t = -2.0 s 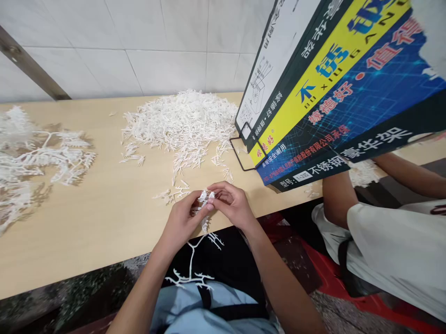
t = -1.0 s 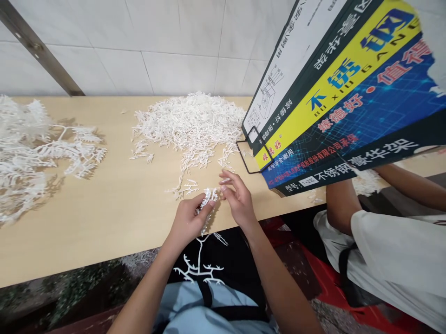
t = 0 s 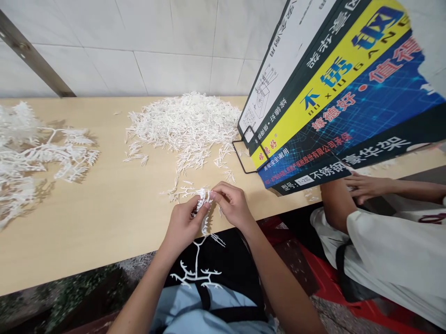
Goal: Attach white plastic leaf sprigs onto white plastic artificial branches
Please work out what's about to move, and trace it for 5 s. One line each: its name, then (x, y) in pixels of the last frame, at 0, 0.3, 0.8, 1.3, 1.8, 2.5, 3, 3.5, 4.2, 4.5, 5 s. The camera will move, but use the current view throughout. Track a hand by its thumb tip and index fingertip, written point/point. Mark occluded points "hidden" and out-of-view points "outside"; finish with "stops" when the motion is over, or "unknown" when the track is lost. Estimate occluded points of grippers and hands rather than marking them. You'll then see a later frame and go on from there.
white plastic branch: (201, 232) (200, 235) (203, 233) (201, 232) (203, 232) (203, 235) (202, 233) (161, 247) (170, 238) (174, 242) (178, 238)
left hand: (210, 202)/(199, 215) (210, 205)/(197, 218) (209, 200)/(203, 212) (204, 199)/(199, 210) (209, 201)/(202, 212) (206, 203)/(199, 215) (204, 200)/(203, 209) (159, 214)/(157, 219) (175, 204)/(171, 214) (190, 210)/(185, 219) (191, 210)/(183, 207)
right hand: (210, 192)/(210, 201) (238, 176)/(232, 182) (210, 195)/(207, 201) (208, 196)/(203, 190) (218, 188)/(218, 199) (220, 188)/(218, 197) (205, 200)/(206, 206) (216, 193)/(211, 186) (219, 220)/(218, 221) (205, 204)/(199, 190) (196, 201)/(194, 202)

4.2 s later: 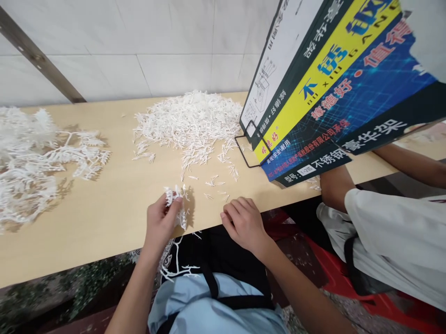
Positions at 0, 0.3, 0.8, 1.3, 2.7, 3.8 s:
white plastic branch: (178, 228) (182, 232) (186, 227) (183, 232) (185, 233) (186, 235)
left hand: (181, 196)/(178, 206) (195, 202)/(191, 211) (196, 202)/(189, 200) (201, 206)/(196, 217) (197, 206)/(194, 217) (201, 214)/(200, 227)
right hand: (224, 211)/(223, 212) (210, 195)/(203, 183) (201, 193)/(199, 194) (203, 201)/(200, 207) (198, 207)/(195, 197) (215, 192)/(215, 199)

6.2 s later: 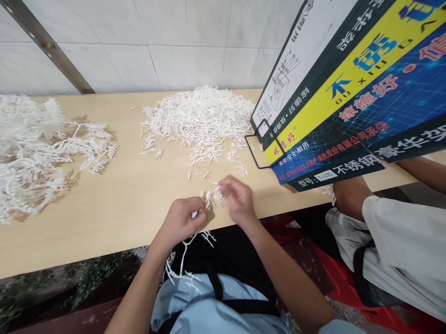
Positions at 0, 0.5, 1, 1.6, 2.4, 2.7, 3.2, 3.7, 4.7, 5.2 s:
white plastic branch: (192, 234) (186, 233) (192, 254) (196, 224) (202, 234) (203, 236) (202, 230) (203, 232) (201, 228) (200, 232)
left hand: (206, 210)/(199, 222) (174, 197)/(176, 210) (192, 246)/(195, 259) (180, 189)/(193, 183) (212, 207)/(208, 194) (206, 209)/(215, 205) (208, 202)/(207, 197) (204, 204)/(211, 201) (200, 201)/(202, 193) (200, 203)/(205, 202)
right hand: (226, 179)/(223, 189) (208, 212)/(211, 184) (182, 182)/(173, 158) (208, 184)/(200, 185) (212, 198)/(214, 201) (225, 180)/(232, 190) (208, 199)/(207, 193) (236, 168)/(232, 182) (207, 201)/(202, 193) (243, 168)/(238, 177)

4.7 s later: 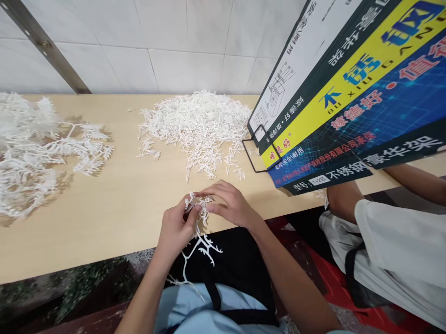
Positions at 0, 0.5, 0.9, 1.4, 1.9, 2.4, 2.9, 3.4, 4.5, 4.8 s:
left hand: (198, 205)/(199, 197) (198, 207)/(202, 205) (198, 201)/(196, 198) (207, 207)/(202, 208) (205, 202)/(197, 200) (200, 202)/(194, 200) (202, 205)/(200, 202) (202, 200)/(197, 196) (202, 199)/(195, 195) (206, 201)/(200, 191)
right hand: (205, 205)/(200, 197) (240, 172)/(235, 181) (208, 205)/(202, 191) (215, 194)/(206, 196) (207, 201)/(204, 200) (222, 182)/(215, 176) (218, 187)/(216, 197) (203, 199)/(203, 204) (201, 202)/(205, 201) (206, 201)/(208, 206)

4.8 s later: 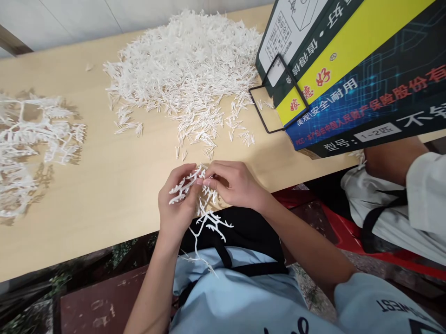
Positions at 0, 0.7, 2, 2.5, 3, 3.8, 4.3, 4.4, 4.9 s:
white plastic branch: (203, 211) (207, 209) (205, 213) (207, 213) (146, 265) hidden hidden hidden hidden
left hand: (205, 179)/(196, 168) (211, 176)/(211, 180) (203, 176)/(204, 181) (202, 173)/(201, 174) (76, 318)/(132, 249) (64, 269)/(70, 266) (148, 268)/(147, 275) (163, 240)/(166, 242) outside/(5, 281)
right hand: (206, 179)/(209, 184) (214, 169)/(218, 175) (242, 139)/(237, 155) (209, 167)/(209, 178) (224, 150)/(218, 143) (218, 162)/(209, 156) (215, 166)/(210, 169) (215, 164)/(211, 168) (206, 172)/(193, 168)

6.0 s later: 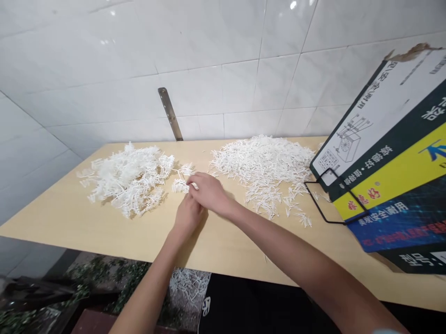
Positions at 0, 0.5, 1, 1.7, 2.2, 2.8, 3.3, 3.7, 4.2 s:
white plastic branch: (182, 180) (172, 184) (176, 171) (269, 265) (283, 293) (268, 276) (274, 287) (285, 298) (285, 298)
left hand: (202, 201)/(205, 194) (166, 178)/(161, 158) (164, 172)/(169, 160) (190, 199)/(191, 189) (289, 251)/(285, 234) (274, 246)/(269, 240) (285, 265)/(293, 261) (293, 278)/(294, 293) (282, 257)/(284, 272)
right hand: (193, 186)/(188, 187) (171, 182)/(166, 179) (189, 171)/(181, 172) (315, 211)/(308, 212) (301, 302)/(298, 330) (286, 259)/(281, 248) (295, 253)/(284, 248) (318, 251)/(320, 241) (295, 255)/(285, 237)

